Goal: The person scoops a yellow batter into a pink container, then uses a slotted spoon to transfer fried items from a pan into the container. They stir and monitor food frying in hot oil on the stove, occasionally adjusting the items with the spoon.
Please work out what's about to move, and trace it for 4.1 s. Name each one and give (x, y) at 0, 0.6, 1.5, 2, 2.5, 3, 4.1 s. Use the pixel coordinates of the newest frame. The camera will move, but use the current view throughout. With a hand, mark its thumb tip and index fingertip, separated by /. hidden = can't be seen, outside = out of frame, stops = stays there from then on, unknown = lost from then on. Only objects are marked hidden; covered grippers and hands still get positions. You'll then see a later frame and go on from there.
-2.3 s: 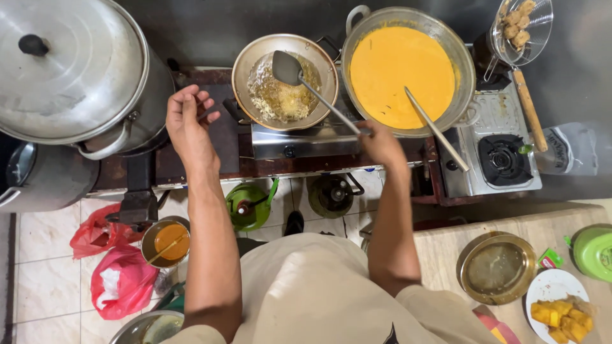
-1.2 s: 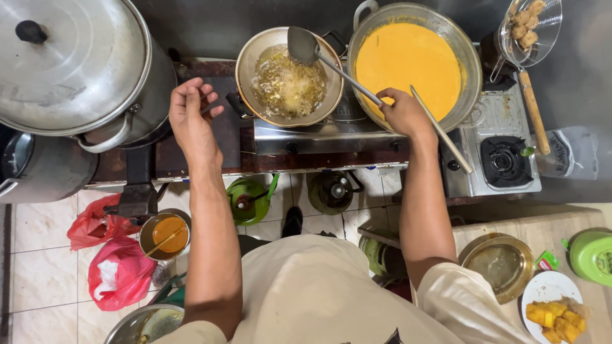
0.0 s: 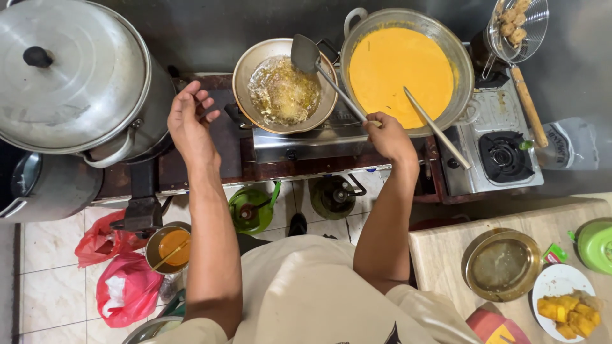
long metal spatula with dark blade: (332, 83) (331, 85) (331, 89) (331, 106) (336, 97) (344, 97) (293, 106)
left hand: (186, 94)/(196, 85) (189, 93)/(199, 85) (186, 112)/(198, 103) (179, 134)/(188, 124) (174, 127)/(181, 115) (211, 110)/(216, 99) (140, 94)/(156, 86)
right hand: (365, 124)/(368, 120) (361, 124)/(366, 119) (354, 144)/(358, 133) (355, 172)/(358, 152) (366, 160)/(367, 139) (371, 156)/(374, 135) (307, 175)/(319, 157)

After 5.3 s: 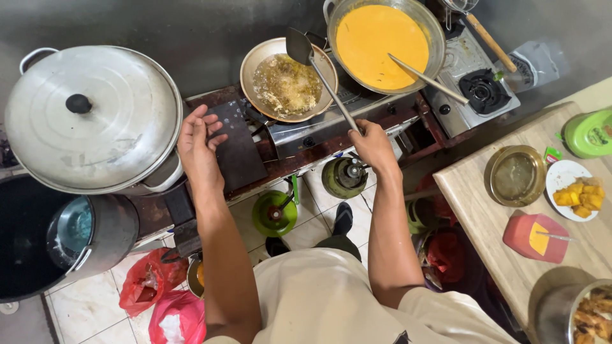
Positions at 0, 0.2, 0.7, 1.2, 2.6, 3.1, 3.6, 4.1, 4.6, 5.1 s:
long metal spatula with dark blade: (323, 79) (328, 79) (330, 78) (331, 78) (292, 102) (299, 54) (293, 72) (327, 81) (317, 94) (310, 87)
clump of golden fried batter pieces: (289, 87) (289, 87) (289, 87) (289, 87) (293, 83) (286, 83) (286, 86) (281, 82) (280, 81) (275, 75)
right hand: (352, 130)/(358, 121) (356, 131)/(362, 122) (358, 131)/(364, 122) (357, 131)/(365, 121) (329, 128)/(324, 129) (331, 91)/(327, 83) (329, 88)/(325, 82) (382, 69)/(363, 67) (360, 94)/(349, 91) (356, 93)/(344, 87)

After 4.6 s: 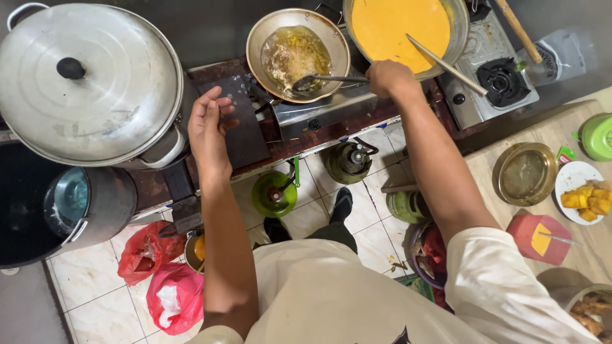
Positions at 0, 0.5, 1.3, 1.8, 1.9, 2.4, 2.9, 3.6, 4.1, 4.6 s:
long metal spatula with dark blade: (334, 78) (327, 70) (317, 79) (324, 63) (326, 54) (340, 51) (342, 56) (340, 54) (337, 54) (335, 55)
right hand: (379, 82)/(368, 78) (376, 81)/(363, 74) (355, 93)/(353, 93) (370, 87)/(361, 77) (374, 87)/(365, 74) (355, 112)/(358, 98) (352, 120)/(356, 105) (351, 119)/(355, 102) (351, 118)/(354, 101) (344, 116)/(348, 105)

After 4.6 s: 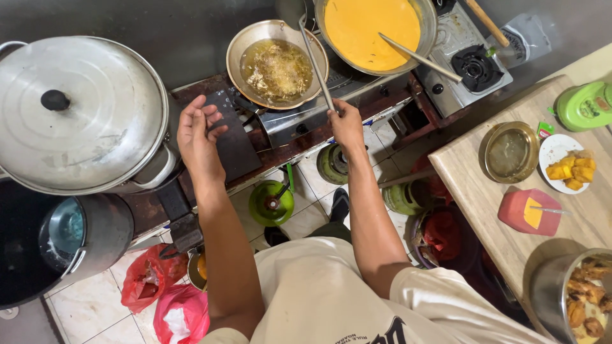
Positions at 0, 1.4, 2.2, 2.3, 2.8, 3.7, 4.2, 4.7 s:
right hand: (329, 110)/(331, 100) (334, 103)/(335, 106) (333, 110)/(341, 92) (334, 107)/(341, 92) (339, 97)/(332, 109) (336, 104)/(336, 98) stops

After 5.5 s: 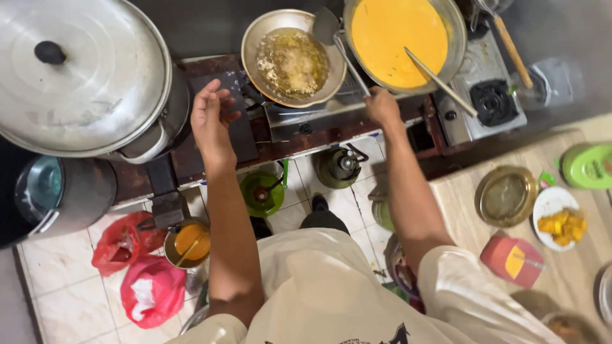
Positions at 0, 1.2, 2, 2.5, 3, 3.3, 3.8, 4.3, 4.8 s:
long metal spatula with dark blade: (344, 54) (343, 73) (348, 65) (327, 79) (317, 69) (319, 60) (310, 54) (319, 58) (362, 57)
clump of golden fried batter pieces: (292, 67) (309, 67) (310, 66) (294, 66) (287, 65) (287, 64) (292, 73) (309, 75) (313, 68)
left hand: (213, 94)/(217, 84) (239, 112)/(237, 102) (237, 113)/(233, 101) (235, 111)/(232, 100) (232, 111)/(230, 99) (228, 113)/(225, 101) (226, 113)/(223, 100) (236, 108)/(234, 95) (242, 108)/(239, 96)
right hand: (366, 95)/(371, 91) (382, 78)/(382, 82) (377, 45)/(386, 45) (364, 84)/(361, 80) (357, 78)/(352, 74) (357, 63)/(353, 58) (351, 57)/(351, 58) (367, 65)/(367, 64) (397, 60)/(400, 55)

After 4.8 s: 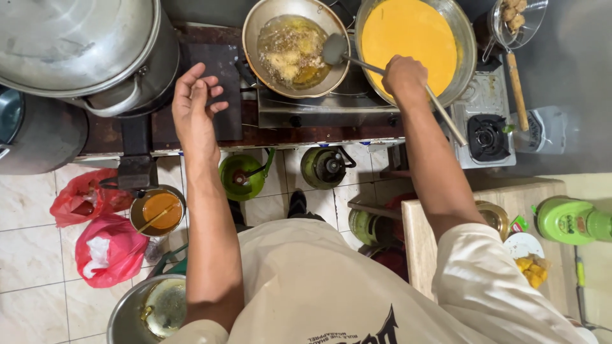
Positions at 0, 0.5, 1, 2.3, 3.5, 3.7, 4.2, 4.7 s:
long metal spatula with dark blade: (359, 63) (330, 67) (330, 45) (334, 55) (327, 59) (325, 63) (319, 62) (332, 51)
clump of golden fried batter pieces: (289, 57) (289, 48) (288, 54) (290, 58) (293, 69) (292, 72) (299, 68) (300, 67)
left hand: (200, 80)/(203, 67) (195, 78)/(197, 65) (192, 77)/(194, 63) (210, 83)/(211, 70) (205, 79)/(206, 65) (207, 78)/(208, 64) (212, 76)/(214, 63) (213, 77)/(215, 64)
right hand: (393, 75)/(397, 71) (361, 84)/(359, 80) (360, 56)/(361, 53) (371, 79)/(365, 77) (370, 71)/(363, 71) (369, 72)/(361, 73) (369, 72)/(360, 67) (379, 74)/(368, 69)

